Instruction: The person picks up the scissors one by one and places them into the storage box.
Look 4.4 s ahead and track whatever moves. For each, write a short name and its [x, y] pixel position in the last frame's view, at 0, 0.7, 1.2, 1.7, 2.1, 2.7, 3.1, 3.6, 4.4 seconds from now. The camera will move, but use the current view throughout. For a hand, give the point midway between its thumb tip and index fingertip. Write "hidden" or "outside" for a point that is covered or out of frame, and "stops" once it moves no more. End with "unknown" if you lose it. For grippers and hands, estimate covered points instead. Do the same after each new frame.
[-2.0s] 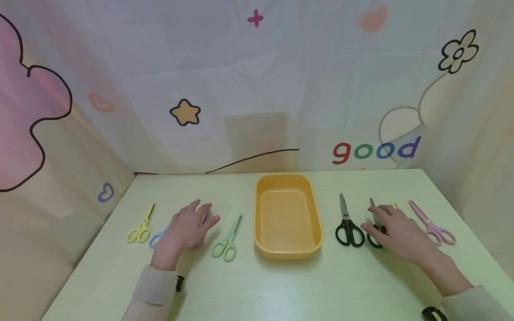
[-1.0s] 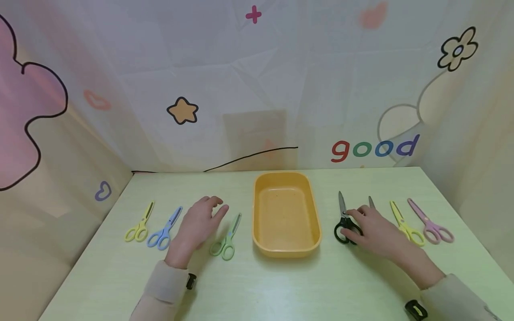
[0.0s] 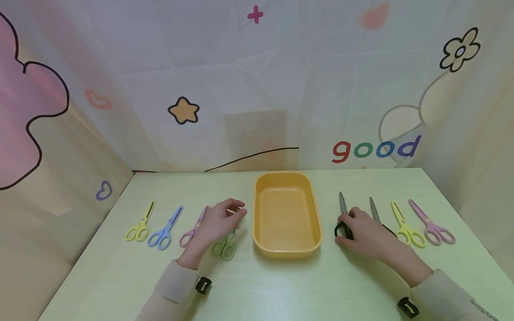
black-handled scissors: [345, 220] [341, 218] [340, 216] [340, 217] [339, 217] [340, 208] [339, 199] [322, 193] [290, 205]
right hand: [333, 227] [329, 224] [326, 223] [327, 224] [327, 227] [327, 218] [326, 209] [311, 206] [282, 218]

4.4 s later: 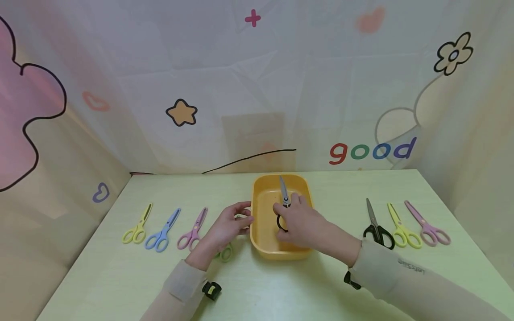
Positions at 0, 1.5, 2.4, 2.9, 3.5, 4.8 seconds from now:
black-handled scissors: [288, 206] [270, 220] stops
right hand: [280, 219] [267, 230] [281, 215] [306, 207] [334, 203] [358, 222]

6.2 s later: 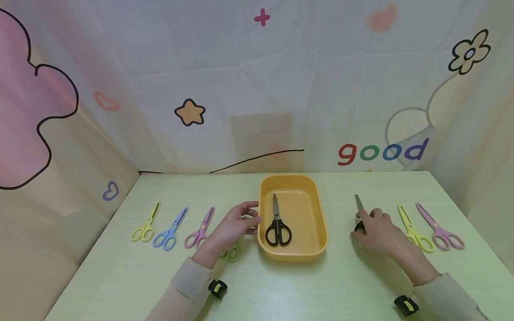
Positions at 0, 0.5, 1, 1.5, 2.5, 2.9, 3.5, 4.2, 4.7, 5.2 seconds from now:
black-handled scissors: [365, 221] [364, 221] [365, 222] [363, 220] [340, 198] [326, 196] [306, 201] [300, 210] [300, 217] [302, 222]
right hand: [350, 220] [352, 224] [351, 226] [347, 226] [326, 209] [315, 208] [299, 214] [292, 221] [293, 227] [294, 229]

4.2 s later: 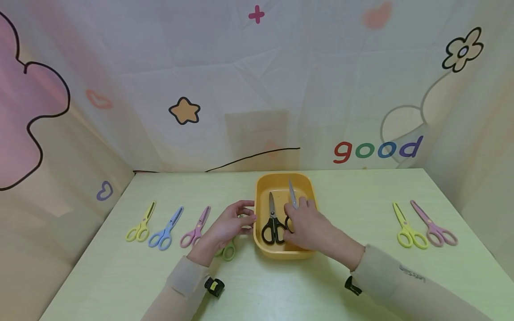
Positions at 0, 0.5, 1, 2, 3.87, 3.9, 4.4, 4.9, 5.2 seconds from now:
black-handled scissors: [296, 209] [296, 215] [298, 220] stops
yellow scissors: [406, 226] [406, 226] [406, 226] [406, 226] [406, 226] [406, 226] [399, 218] [394, 218] [381, 219]
right hand: [288, 220] [289, 225] [290, 227] [296, 220] [375, 225] [375, 225] [376, 219] [376, 224] [366, 224]

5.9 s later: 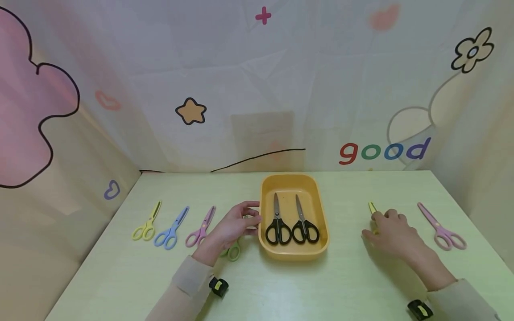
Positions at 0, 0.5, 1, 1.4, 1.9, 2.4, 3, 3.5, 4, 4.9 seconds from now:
yellow scissors: [377, 219] [376, 220] [378, 220] [377, 216] [372, 205] [353, 199] [333, 199] [313, 202] [304, 208] [304, 217]
right hand: [364, 223] [367, 226] [365, 230] [362, 224] [356, 215] [340, 213] [321, 213] [305, 218] [296, 220] [295, 226]

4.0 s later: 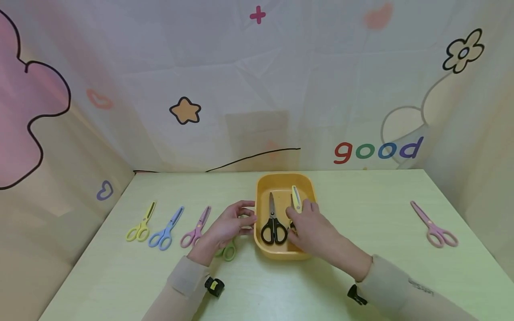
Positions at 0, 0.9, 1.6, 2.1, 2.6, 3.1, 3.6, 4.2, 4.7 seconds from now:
yellow scissors: [299, 207] [299, 216] stops
pink scissors: [431, 226] [431, 226] [431, 226] [431, 226] [431, 226] [431, 226] [431, 226] [431, 226] [422, 221]
right hand: [292, 220] [291, 225] [290, 221] [310, 209] [334, 216] [355, 223] [377, 220] [394, 216] [392, 227]

